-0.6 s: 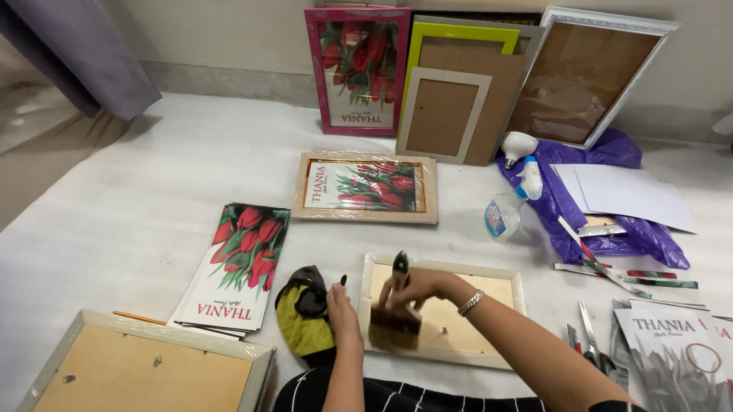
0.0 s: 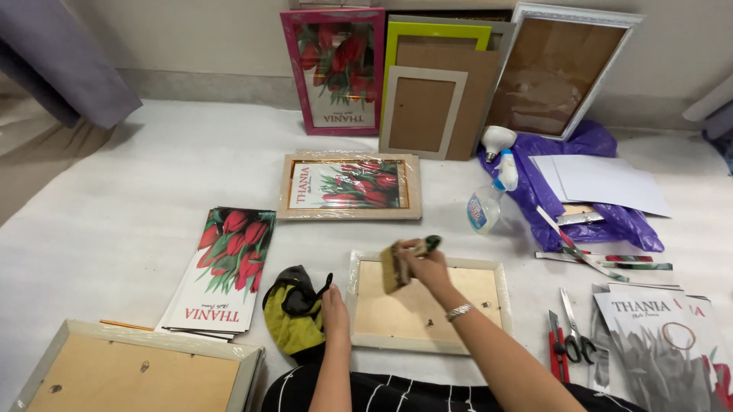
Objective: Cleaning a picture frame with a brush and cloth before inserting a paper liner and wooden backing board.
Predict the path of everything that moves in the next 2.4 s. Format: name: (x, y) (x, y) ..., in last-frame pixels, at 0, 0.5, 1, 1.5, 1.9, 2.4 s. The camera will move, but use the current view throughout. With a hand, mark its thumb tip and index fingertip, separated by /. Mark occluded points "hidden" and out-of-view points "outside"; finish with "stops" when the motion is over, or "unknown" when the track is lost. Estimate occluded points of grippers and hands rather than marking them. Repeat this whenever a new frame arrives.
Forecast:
wide paintbrush with dark handle: (407, 259) (521, 278) (355, 287) (519, 323) (399, 321) (486, 315)
left hand: (330, 288)/(336, 288) (334, 290)/(342, 292) (319, 288)/(326, 288) (323, 288)/(332, 291) (318, 296)/(330, 294) (325, 291)/(332, 293)
right hand: (401, 256)/(403, 251) (509, 272)/(511, 274) (345, 284)/(346, 277) (508, 318)/(513, 314) (392, 318)/(392, 311) (482, 306)/(479, 298)

